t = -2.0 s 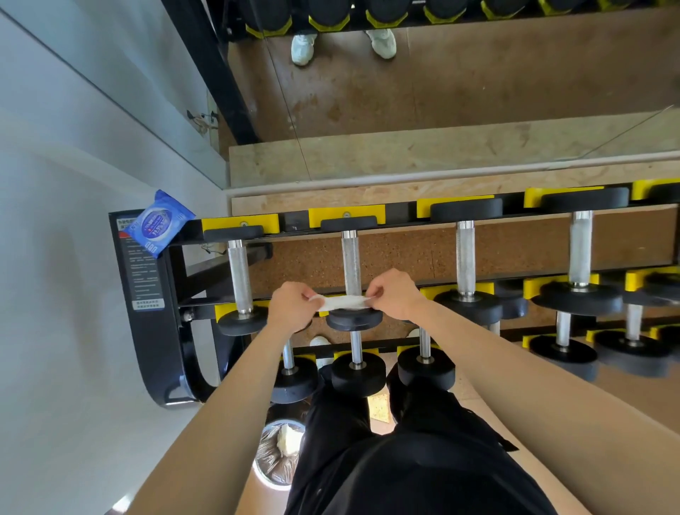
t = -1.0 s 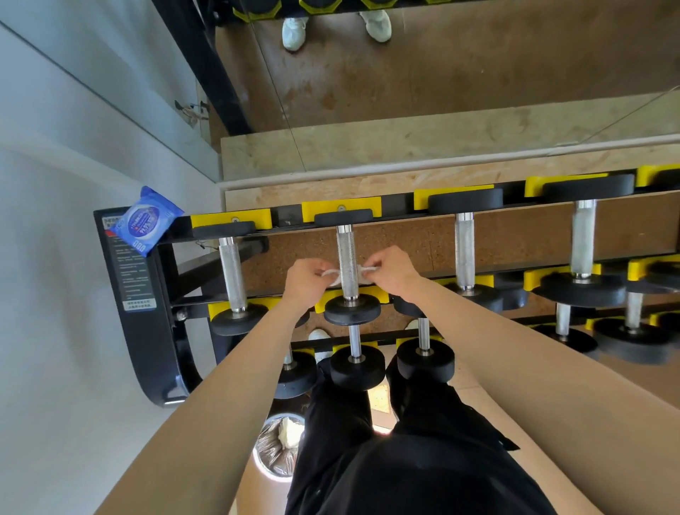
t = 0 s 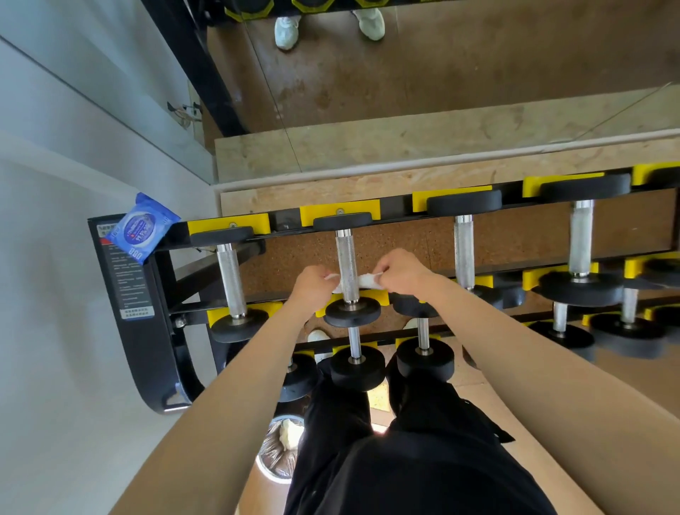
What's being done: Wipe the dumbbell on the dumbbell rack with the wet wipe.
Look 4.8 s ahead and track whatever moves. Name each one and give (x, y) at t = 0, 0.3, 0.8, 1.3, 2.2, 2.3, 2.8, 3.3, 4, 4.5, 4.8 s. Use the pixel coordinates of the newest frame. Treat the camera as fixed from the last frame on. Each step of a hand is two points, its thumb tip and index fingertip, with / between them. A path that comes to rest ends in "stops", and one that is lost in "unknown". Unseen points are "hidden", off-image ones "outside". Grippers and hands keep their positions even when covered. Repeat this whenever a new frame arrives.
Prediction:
white wet wipe: (359, 281) (337, 270) (360, 244) (360, 234) (356, 271) (334, 285) (329, 308) (402, 327) (470, 238) (474, 243) (452, 249)
left hand: (333, 278)/(334, 283) (322, 263)/(321, 262) (329, 250)/(333, 247) (333, 240)/(337, 239) (323, 277)/(327, 274) (312, 286)/(316, 284) (307, 310)/(315, 312) (395, 321)/(403, 323) (469, 312)/(458, 299) (470, 309)/(463, 301) (469, 306)/(459, 299)
right hand: (380, 280)/(374, 279) (367, 271)/(363, 270) (377, 246)/(374, 244) (373, 236)/(371, 236) (378, 276)/(375, 271) (366, 288)/(362, 284) (362, 300)/(361, 308) (407, 334)/(402, 318) (480, 243)/(474, 242) (489, 242)/(484, 249) (460, 255)/(455, 257)

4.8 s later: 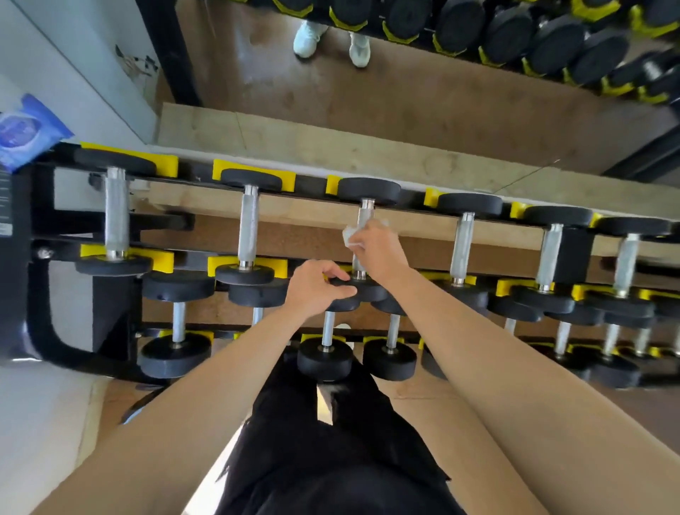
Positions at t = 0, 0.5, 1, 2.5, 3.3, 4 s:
white wet wipe: (353, 235) (375, 243) (375, 261) (344, 269) (353, 245) (355, 217)
left hand: (355, 287)/(348, 280) (353, 290)/(346, 281) (383, 270)/(384, 236) (325, 264)/(320, 260) (331, 236)/(323, 233) (332, 203)/(324, 211)
right hand: (357, 241)/(355, 244) (378, 245)/(373, 248) (379, 270)/(369, 266) (367, 275)/(365, 275) (382, 248)/(380, 251) (382, 214)/(380, 226)

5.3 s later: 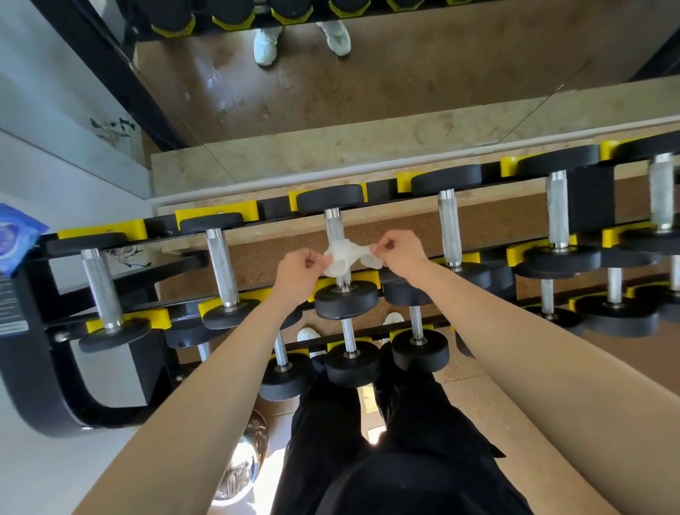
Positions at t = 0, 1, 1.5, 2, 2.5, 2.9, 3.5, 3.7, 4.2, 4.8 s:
white wet wipe: (348, 256) (334, 265) (346, 229) (317, 227) (300, 231) (322, 225) (319, 227) (351, 222) (341, 238) (326, 261)
left hand: (326, 255)/(323, 264) (311, 261)/(307, 266) (326, 228)/(326, 235) (292, 225)/(297, 230) (288, 229)/(287, 228) (321, 224)/(323, 222) (305, 230)/(303, 228) (327, 232)/(322, 228) (318, 247)/(315, 238) (301, 270)/(299, 262)
right hand: (371, 245)/(375, 252) (358, 244)/(367, 251) (374, 208)/(374, 224) (341, 218)/(346, 234) (360, 229)/(360, 227) (337, 216)/(335, 220) (346, 222)/(345, 217) (370, 223)/(371, 217) (368, 236)/(368, 229) (355, 252)/(352, 245)

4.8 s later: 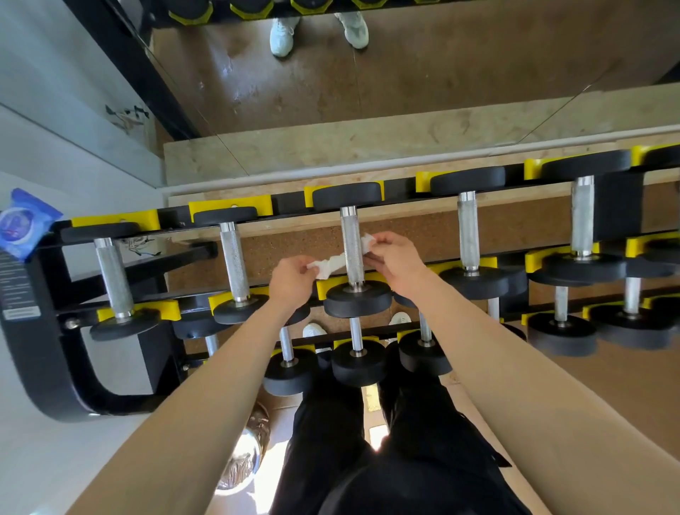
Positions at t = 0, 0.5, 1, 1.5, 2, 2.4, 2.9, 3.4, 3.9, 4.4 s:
white wet wipe: (339, 260) (334, 282) (340, 278) (358, 253) (362, 217) (364, 215) (352, 251) (338, 283) (340, 286) (354, 279)
left hand: (313, 267)/(311, 260) (310, 281)/(314, 276) (314, 275)/(320, 285) (325, 250)/(323, 245) (329, 227)/(327, 227) (334, 223)/(334, 222) (315, 257)/(317, 260) (313, 288)/(316, 297) (319, 288)/(333, 290) (326, 266)/(338, 271)
right hand: (369, 251)/(366, 245) (366, 269)/(364, 267) (369, 282)/(378, 289) (383, 251)/(382, 254) (385, 214)/(381, 212) (383, 212)/(384, 215) (378, 251)/(379, 247) (369, 283)/(376, 286) (380, 280)/(373, 284) (369, 299)/(365, 278)

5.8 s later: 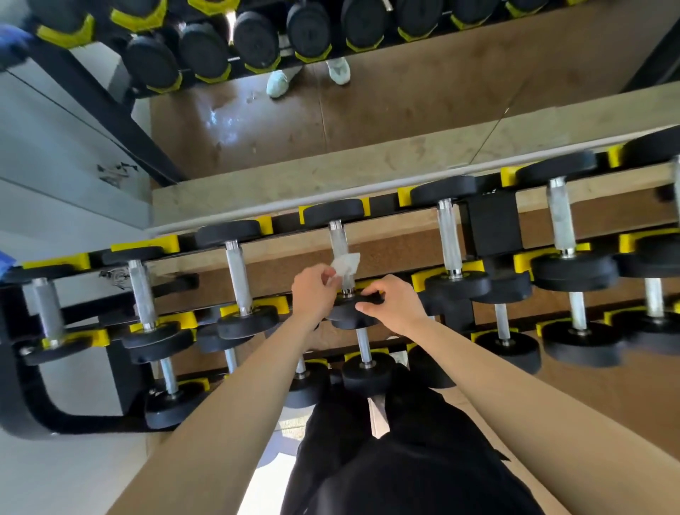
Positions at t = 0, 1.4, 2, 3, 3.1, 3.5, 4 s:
white wet wipe: (345, 264) (347, 291) (353, 289) (347, 244) (329, 238) (327, 235) (338, 251)
left hand: (338, 275)/(335, 274) (334, 291)/(332, 293) (335, 290)/(333, 287) (325, 240)/(324, 241) (306, 234)/(307, 238) (308, 232)/(311, 244) (319, 253)/(317, 260)
right hand: (357, 303)/(363, 293) (361, 285)/(357, 286) (367, 284)/(371, 284) (367, 228)/(373, 236) (349, 226)/(358, 239) (344, 223)/(354, 247) (357, 240)/(367, 259)

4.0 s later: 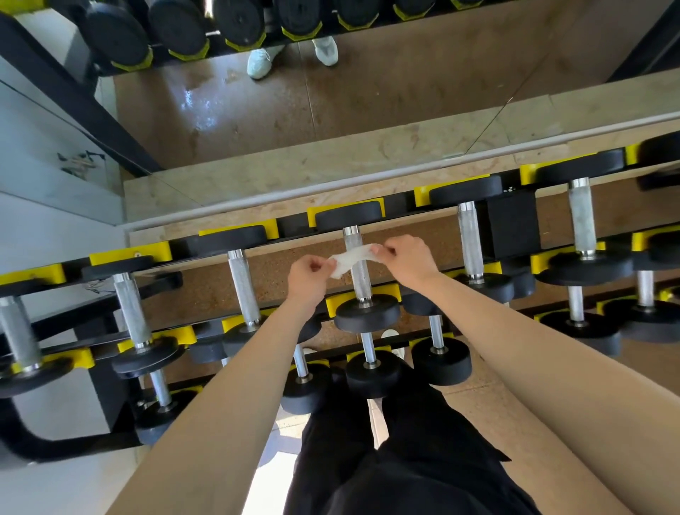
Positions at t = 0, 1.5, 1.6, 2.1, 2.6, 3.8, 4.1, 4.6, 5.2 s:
white wet wipe: (354, 257) (327, 259) (329, 256) (350, 251) (340, 238) (367, 269) (361, 293) (375, 295) (343, 272)
left hand: (332, 259)/(330, 267) (302, 260)/(302, 269) (312, 256)/(311, 262) (337, 246)/(337, 246) (325, 239)/(328, 239) (342, 278)/(340, 275) (340, 295)/(337, 292) (350, 298)/(349, 297) (327, 270)/(333, 273)
right hand: (374, 245)/(386, 265) (389, 265)/(387, 264) (383, 258)/(379, 254) (367, 255)/(366, 244) (363, 240)/(361, 230) (388, 264)/(381, 261) (391, 290)/(385, 289) (397, 295)/(391, 299) (378, 270)/(369, 271)

